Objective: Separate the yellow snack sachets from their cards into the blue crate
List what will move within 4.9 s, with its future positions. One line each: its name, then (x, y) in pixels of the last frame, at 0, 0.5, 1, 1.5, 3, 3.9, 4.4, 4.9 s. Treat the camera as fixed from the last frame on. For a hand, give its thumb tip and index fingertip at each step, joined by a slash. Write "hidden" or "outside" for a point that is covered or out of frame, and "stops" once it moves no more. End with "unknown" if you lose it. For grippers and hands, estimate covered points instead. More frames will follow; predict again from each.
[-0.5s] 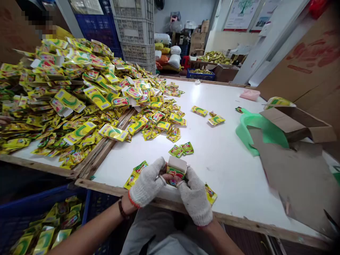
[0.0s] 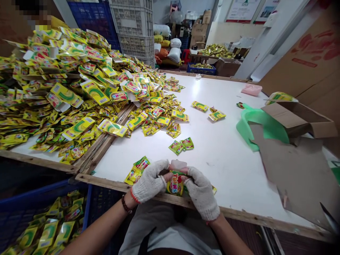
yellow snack carton: (113, 127) (113, 127) (113, 127) (113, 127) (172, 174) (178, 183) (178, 184) (176, 186)
left hand: (174, 174)/(174, 172) (176, 168)/(176, 171) (174, 174)/(175, 177) (173, 173)/(170, 180) (165, 162)/(153, 144) (176, 175)/(176, 169) (177, 169)/(174, 175) (171, 193)/(174, 189)
right hand: (185, 176)/(181, 172) (185, 171)/(179, 170) (187, 177)/(179, 173) (190, 182)/(179, 172) (185, 177)/(185, 164) (187, 173)/(182, 163) (185, 172)/(179, 170) (190, 195)/(177, 181)

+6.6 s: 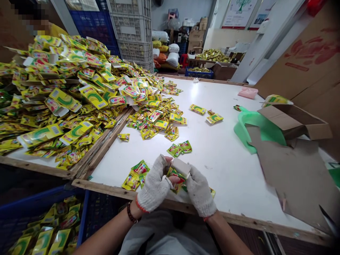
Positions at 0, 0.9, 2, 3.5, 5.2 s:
yellow snack carton: (176, 176) (173, 186) (172, 186) hidden hidden
yellow snack carton: (154, 115) (154, 115) (154, 115) (169, 171) (95, 202)
yellow snack carton: (161, 124) (161, 124) (161, 124) (161, 124) (170, 150)
left hand: (177, 179)/(172, 163) (172, 179)/(174, 175) (169, 187)/(173, 186) (166, 166)/(164, 161) (94, 192)/(107, 183)
right hand: (185, 172)/(179, 168) (183, 180)/(182, 177) (184, 190)/(176, 180) (176, 173)/(173, 161) (174, 152)/(166, 143)

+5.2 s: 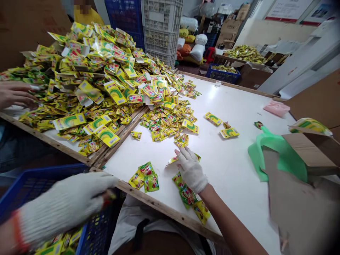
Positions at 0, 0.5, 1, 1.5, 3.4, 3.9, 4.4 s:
yellow snack carton: (178, 160) (171, 175) (175, 194) (176, 195) hidden hidden hidden
yellow snack carton: (229, 133) (229, 133) (229, 133) (229, 133) (222, 132) (185, 181) (181, 199)
left hand: (108, 189)/(119, 183) (174, 178)/(172, 166) (173, 186)/(172, 179) (173, 184)/(173, 184) (167, 168)/(169, 156) (185, 174)/(181, 165) (182, 185)/(183, 175)
right hand: (181, 163)/(175, 153) (176, 187)/(173, 176) (183, 189)/(181, 184) (183, 186)/(182, 172) (223, 139)/(218, 130) (195, 179)/(195, 168) (190, 188)/(188, 187)

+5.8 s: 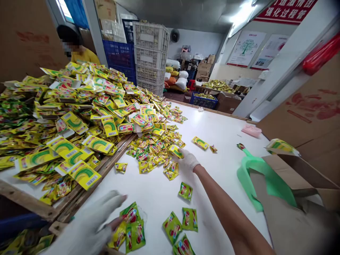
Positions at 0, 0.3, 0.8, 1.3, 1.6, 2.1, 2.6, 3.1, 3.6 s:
yellow snack carton: (177, 152) (183, 193) (164, 242) (164, 254) outside hidden hidden hidden hidden
yellow snack carton: (200, 143) (200, 143) (200, 143) (200, 143) (200, 143) (200, 143) (196, 143) (175, 224) (169, 254)
right hand: (180, 161)/(177, 150) (182, 197)/(179, 190) (174, 237)/(173, 225) (174, 235)/(168, 225) (172, 234)/(165, 230) (184, 184)/(180, 176) (194, 148)/(196, 144) (184, 233)/(184, 219) (179, 250)/(175, 250)

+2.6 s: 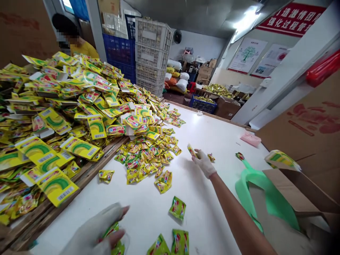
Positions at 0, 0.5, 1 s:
yellow snack carton: (192, 151) outside outside
left hand: (130, 222)/(132, 204) outside/(151, 252) outside
right hand: (191, 157)/(192, 153) outside/(173, 252) outside

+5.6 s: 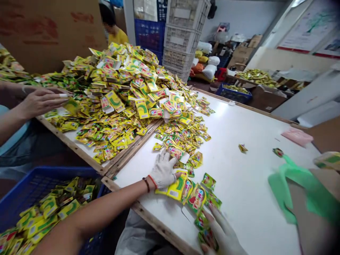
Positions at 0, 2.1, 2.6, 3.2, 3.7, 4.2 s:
yellow snack carton: (198, 198) (198, 239) (205, 238) (178, 215) hidden hidden
yellow snack carton: (186, 190) (198, 195) (198, 195) (198, 195) (207, 234) (203, 236)
yellow carton with barcode: (176, 184) (180, 197) stops
left hand: (180, 175)/(178, 158) (204, 225)/(205, 221) (210, 238)/(207, 238) (177, 210)/(188, 200) (206, 222)/(202, 208) (205, 220)/(205, 207)

